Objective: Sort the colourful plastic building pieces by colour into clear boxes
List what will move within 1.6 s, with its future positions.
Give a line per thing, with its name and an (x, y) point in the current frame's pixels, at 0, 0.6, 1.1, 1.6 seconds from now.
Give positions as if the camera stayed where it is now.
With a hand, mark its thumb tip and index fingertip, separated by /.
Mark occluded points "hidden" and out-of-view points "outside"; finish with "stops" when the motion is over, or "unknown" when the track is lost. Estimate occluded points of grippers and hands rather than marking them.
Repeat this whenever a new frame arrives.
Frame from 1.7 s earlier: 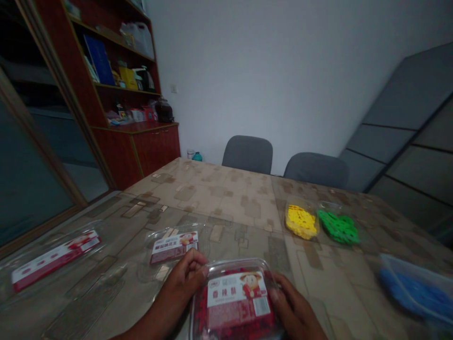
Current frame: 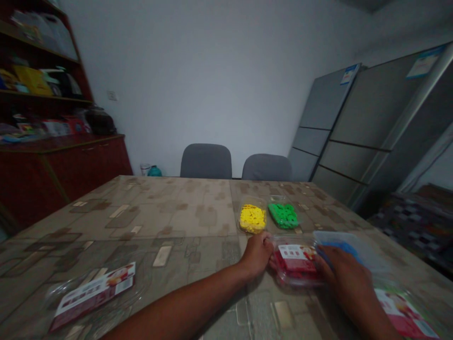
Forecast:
clear box of red pieces: (297, 267) (326, 271) (327, 267) (328, 259)
clear lid with red and white label: (299, 256) (327, 259) (327, 257) (329, 250)
lidded box of light green pieces: (402, 314) (402, 314) (401, 302) (401, 293)
left hand: (277, 244)/(277, 241) (304, 248)/(297, 244) (301, 244)/(299, 241) (275, 224)/(279, 216)

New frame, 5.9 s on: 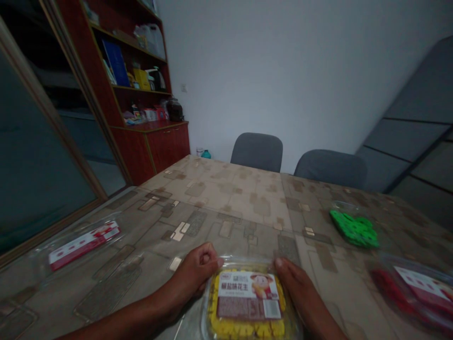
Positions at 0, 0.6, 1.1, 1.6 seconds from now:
left hand: (226, 257)/(212, 267) (226, 257)/(215, 268) (234, 256)/(227, 267) (236, 253)/(225, 267)

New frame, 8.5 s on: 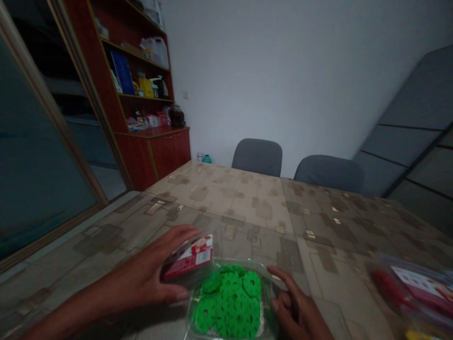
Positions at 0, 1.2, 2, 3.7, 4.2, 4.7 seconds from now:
clear box of green pieces: (229, 302) (231, 306) (242, 312) (248, 303) (253, 298) (256, 293)
clear lid with red and white label: (188, 259) (231, 294) (241, 302) (246, 296) (251, 293) (256, 285)
left hand: (191, 299)/(208, 240) (210, 258)/(205, 264) (215, 266)/(211, 276) (231, 314)/(247, 301) (236, 330)/(250, 288) (243, 306)/(256, 285)
right hand: (271, 297)/(265, 272) (265, 271)/(255, 269) (269, 263)/(269, 285) unknown

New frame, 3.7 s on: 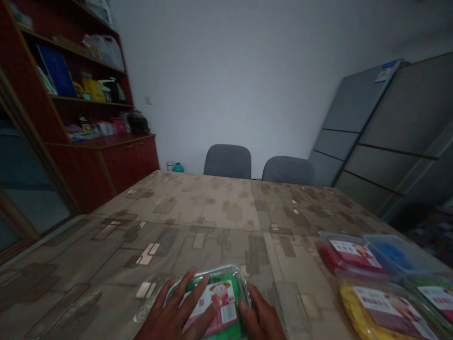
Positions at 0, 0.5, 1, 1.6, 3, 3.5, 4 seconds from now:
clear box of green pieces: (216, 309) (219, 302) (225, 296) (227, 294) (319, 219) (319, 225) (326, 229)
clear lid with red and white label: (214, 302) (218, 297) (225, 288) (225, 288) (319, 210) (319, 216) (327, 220)
left hand: (198, 327)/(214, 307) outside/(216, 293) (214, 314)/(225, 288) (212, 322)/(221, 283) unknown

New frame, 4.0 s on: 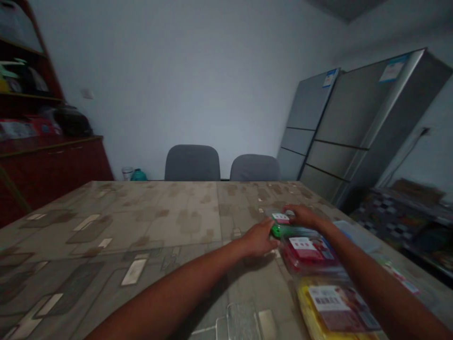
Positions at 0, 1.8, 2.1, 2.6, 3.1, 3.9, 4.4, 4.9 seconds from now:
clear box of yellow pieces: (335, 310) (236, 320) outside outside outside outside outside outside
clear lid with maroon peanut label: (340, 307) (238, 313) outside outside outside outside outside outside
left hand: (280, 245)/(283, 222) (205, 315)/(215, 278) (41, 331)/(71, 296) outside outside outside unknown
right hand: (281, 215)/(281, 213) (259, 280)/(257, 272) (147, 301)/(145, 289) outside/(114, 292) outside/(104, 310) outside outside unknown

